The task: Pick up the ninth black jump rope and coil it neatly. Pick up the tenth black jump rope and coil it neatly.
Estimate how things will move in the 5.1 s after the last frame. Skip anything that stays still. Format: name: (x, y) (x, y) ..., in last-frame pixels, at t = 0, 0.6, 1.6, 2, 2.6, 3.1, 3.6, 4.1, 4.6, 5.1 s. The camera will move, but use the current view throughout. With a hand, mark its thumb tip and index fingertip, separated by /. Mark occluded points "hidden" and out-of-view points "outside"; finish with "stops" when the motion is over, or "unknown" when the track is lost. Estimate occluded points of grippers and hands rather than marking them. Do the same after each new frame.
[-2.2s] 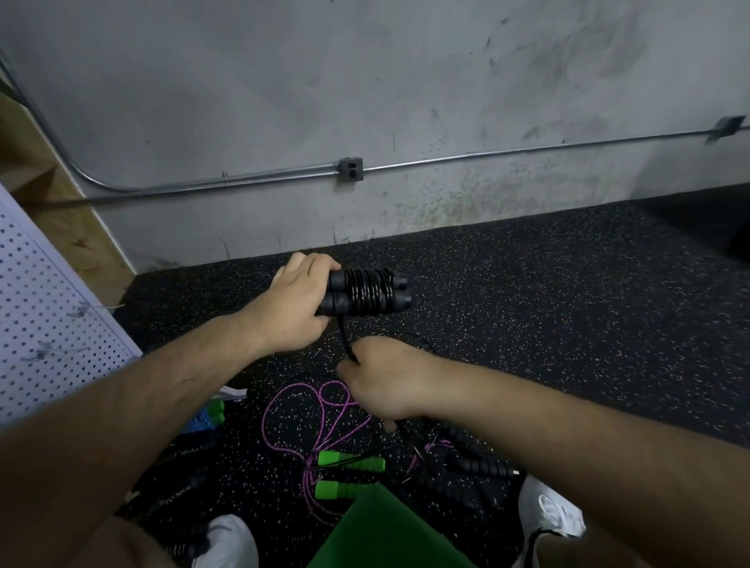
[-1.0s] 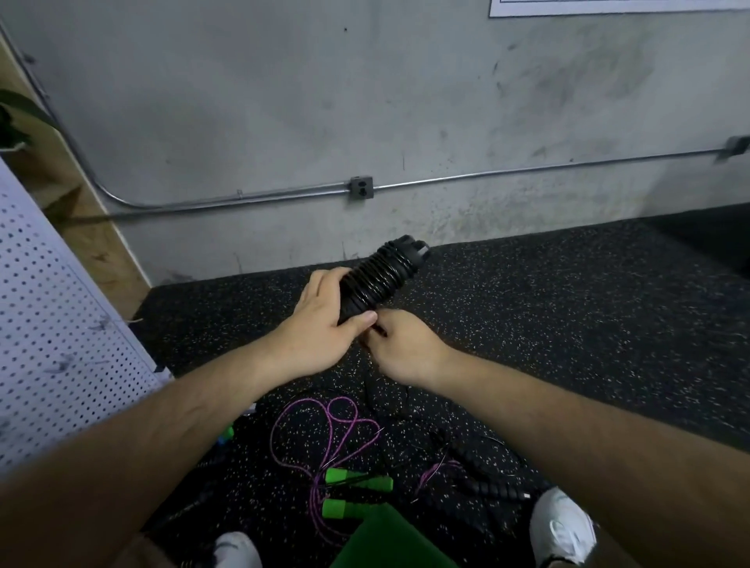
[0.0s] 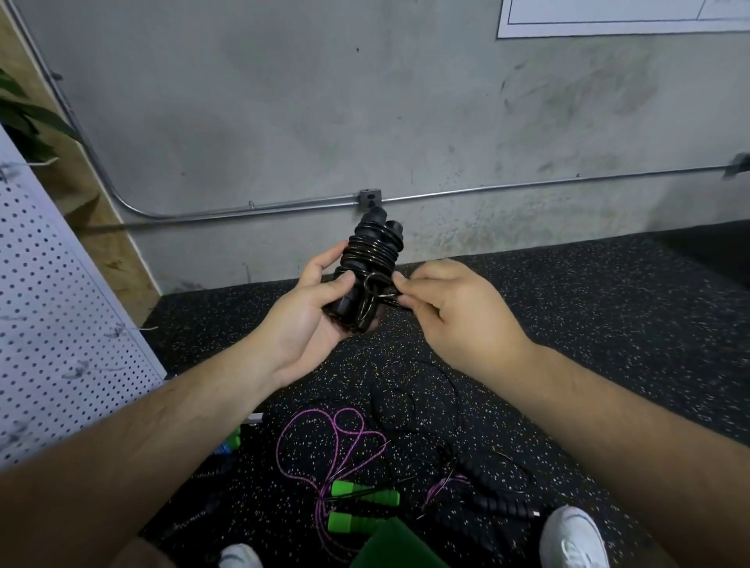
black jump rope with foam handles: (367, 269) (380, 271) (380, 275) (364, 260) (396, 271) (391, 319) (407, 332) (401, 321) (332, 311) (222, 389)
left hand: (354, 281)/(354, 244) (368, 278)/(366, 247) (362, 276)/(368, 249) (344, 266)/(350, 233) (357, 262)/(381, 270) (383, 305)/(382, 284) (404, 345)/(392, 292) (373, 331)/(367, 290) (313, 308)/(308, 277) (198, 403)/(189, 382)
right hand: (405, 289)/(397, 282) (416, 323)/(407, 319) (397, 313)/(386, 306) (389, 308)/(384, 297) (380, 309)/(372, 284) (393, 293)/(384, 289) (399, 269)/(397, 279) (397, 298)/(396, 273) (338, 337)/(331, 279) (239, 413)/(239, 368)

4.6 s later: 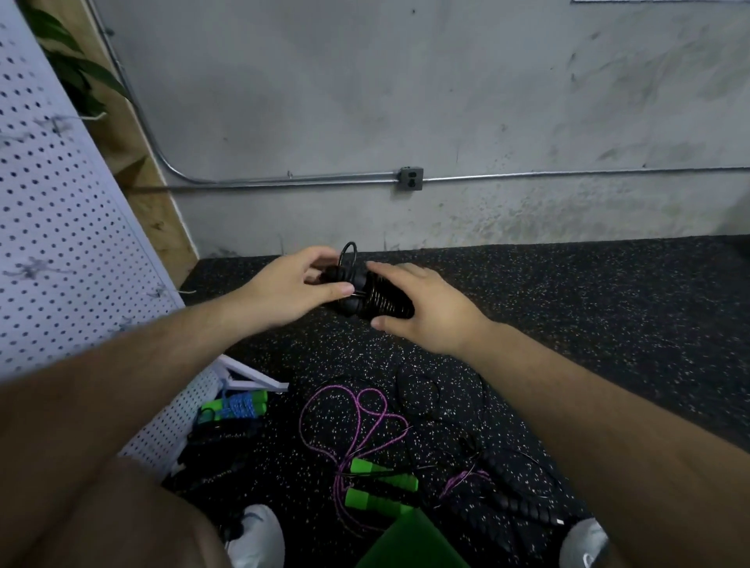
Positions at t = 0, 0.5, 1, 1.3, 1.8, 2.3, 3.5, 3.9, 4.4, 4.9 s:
black jump rope with foam handles: (370, 295) (252, 361) (194, 468) (190, 486) (206, 469) (220, 454) hidden hidden hidden hidden
black jump rope with ribbed foam handles: (475, 471) (475, 471) (475, 471) (475, 471) (475, 471) (475, 471) (458, 379) (456, 234) (419, 290) (433, 302)
left hand: (351, 290)/(348, 256) (228, 372)/(221, 350) (175, 472)/(166, 453) (167, 495)/(157, 477) (230, 455)/(231, 436) (353, 464)/(355, 430) (404, 306)/(401, 321) (434, 246)/(449, 255) (437, 230)/(453, 232) (438, 256)/(446, 267)
right hand: (375, 323)/(372, 260) (267, 387)/(269, 342) (204, 491)/(215, 449) (197, 508)/(202, 466) (237, 463)/(236, 438) (358, 467)/(357, 440) (439, 302)/(438, 304) (491, 256)/(489, 240) (412, 298)/(414, 308) (450, 258)/(436, 260)

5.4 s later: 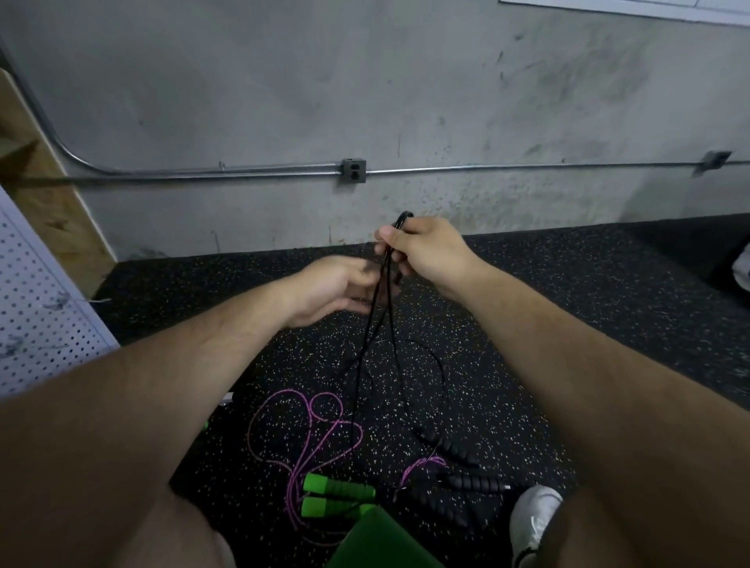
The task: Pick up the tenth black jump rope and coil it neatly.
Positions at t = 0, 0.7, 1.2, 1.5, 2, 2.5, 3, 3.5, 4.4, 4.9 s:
black jump rope with ribbed foam handles: (382, 302) (393, 302) (371, 336) (366, 339) (373, 347) (365, 331) (354, 309) (361, 299) (360, 279) (359, 288)
left hand: (378, 272)/(394, 276) (380, 259)/(394, 253) (376, 231)/(391, 241) (373, 258)/(388, 257) (373, 236)/(385, 240) (367, 284)/(378, 288) (353, 242)/(367, 247) (356, 250)/(365, 250) (378, 291)/(333, 237) (375, 298)/(337, 269)
right hand: (386, 231)/(382, 244) (388, 248)/(387, 260) (382, 296)/(379, 286) (386, 249)/(387, 262) (365, 302)/(366, 311) (364, 234)/(372, 254) (326, 328)/(336, 287) (347, 269)/(347, 265) (370, 264)/(373, 252) (369, 315)/(360, 249)

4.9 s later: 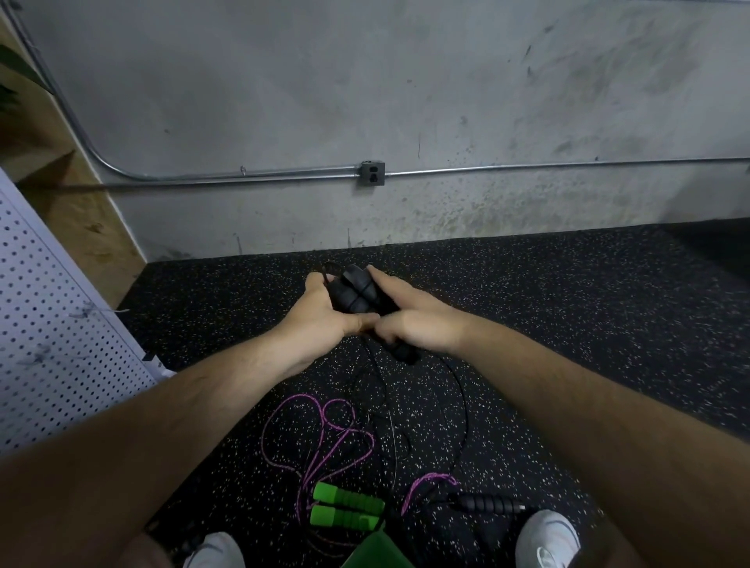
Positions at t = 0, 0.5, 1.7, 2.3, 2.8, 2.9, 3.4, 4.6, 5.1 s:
black jump rope with ribbed foam handles: (366, 305) (364, 307) (359, 278) (309, 273) (318, 309) (325, 305) (342, 307) (324, 296) (371, 314)
left hand: (378, 320)/(342, 288) (382, 337)/(349, 260) (363, 296)/(375, 248) (306, 290)/(318, 241) (312, 326)/(335, 277) (320, 327)/(345, 275) (339, 327)/(333, 273) (322, 322)/(320, 270) (367, 348)/(374, 286)
right hand: (370, 340)/(365, 268) (387, 334)/(375, 277) (295, 348)/(314, 312) (285, 341)/(297, 357) (356, 299)/(368, 320) (351, 299)/(372, 321) (381, 299)/(371, 294) (360, 311)/(367, 319) (402, 292)/(395, 299)

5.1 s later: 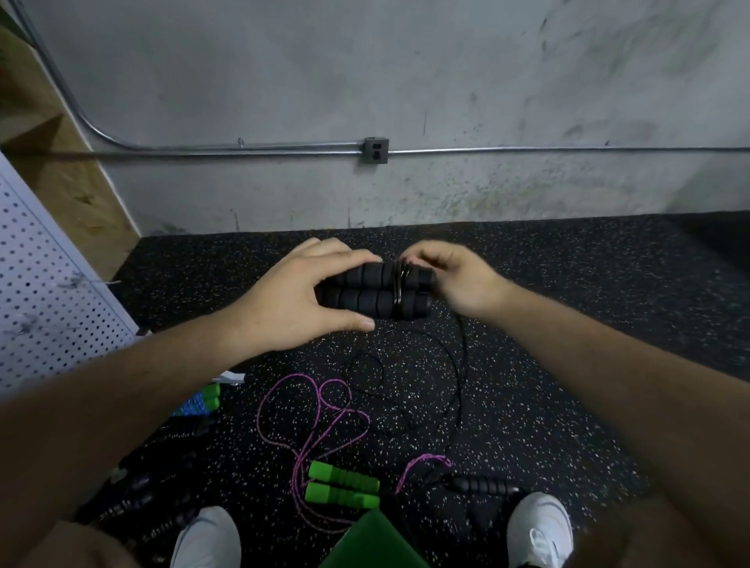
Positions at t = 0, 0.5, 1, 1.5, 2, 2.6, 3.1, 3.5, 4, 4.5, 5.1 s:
black jump rope with ribbed foam handles: (375, 290) (353, 254) (366, 300) (392, 287) (359, 263) (382, 317) (382, 252) (356, 265) (413, 313) (383, 276) (406, 334)
left hand: (371, 325)/(379, 261) (351, 283)/(343, 224) (358, 327)/(370, 273) (380, 321)/(390, 254) (348, 290)/(348, 231) (362, 340)/(385, 284) (373, 283)/(370, 219) (342, 290)/(353, 235) (388, 344)/(407, 283) (364, 301)/(365, 248) (379, 354)/(401, 300)
right hand: (408, 269)/(401, 276) (361, 323)/(364, 346) (399, 256)/(395, 264) (416, 275)/(411, 271) (360, 323)/(369, 341) (405, 267)/(404, 269) (374, 304)/(377, 326) (378, 314)/(393, 337) (429, 259)/(429, 263) (380, 336)/(393, 358) (420, 260)/(425, 266)

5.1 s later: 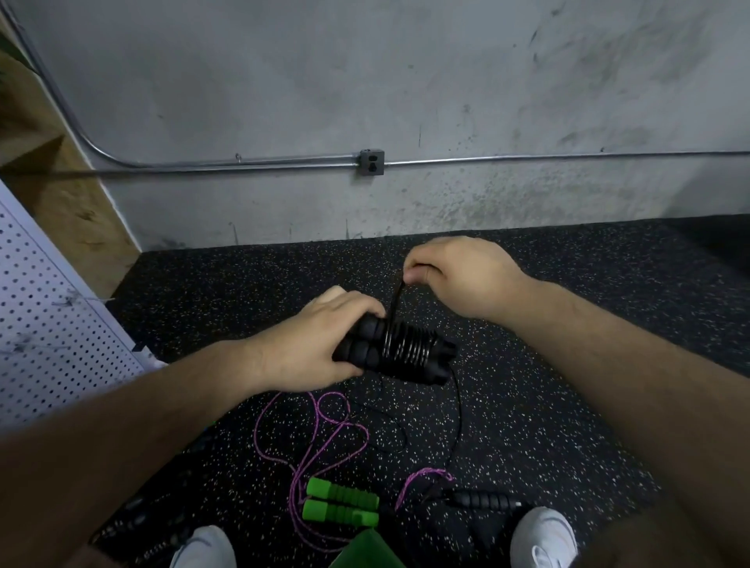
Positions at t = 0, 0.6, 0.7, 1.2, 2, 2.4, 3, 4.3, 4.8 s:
black jump rope with ribbed foam handles: (395, 349) (365, 287) (356, 290) (408, 343) (337, 219) (338, 226) (352, 233) (338, 218) (335, 221)
left hand: (367, 370)/(389, 315) (333, 307)/(341, 263) (325, 308)/(337, 266) (380, 357)/(392, 306) (339, 249)/(316, 220) (333, 242)/(334, 229) (344, 244)/(339, 192) (342, 242)/(346, 237) (346, 238)/(337, 227)
right hand: (408, 273)/(413, 280) (344, 389)/(346, 402) (340, 395)/(339, 398) (404, 276)/(393, 275) (332, 284)/(331, 250) (352, 266)/(340, 244) (370, 253)/(372, 216) (331, 291)/(349, 262) (361, 254)/(359, 270)

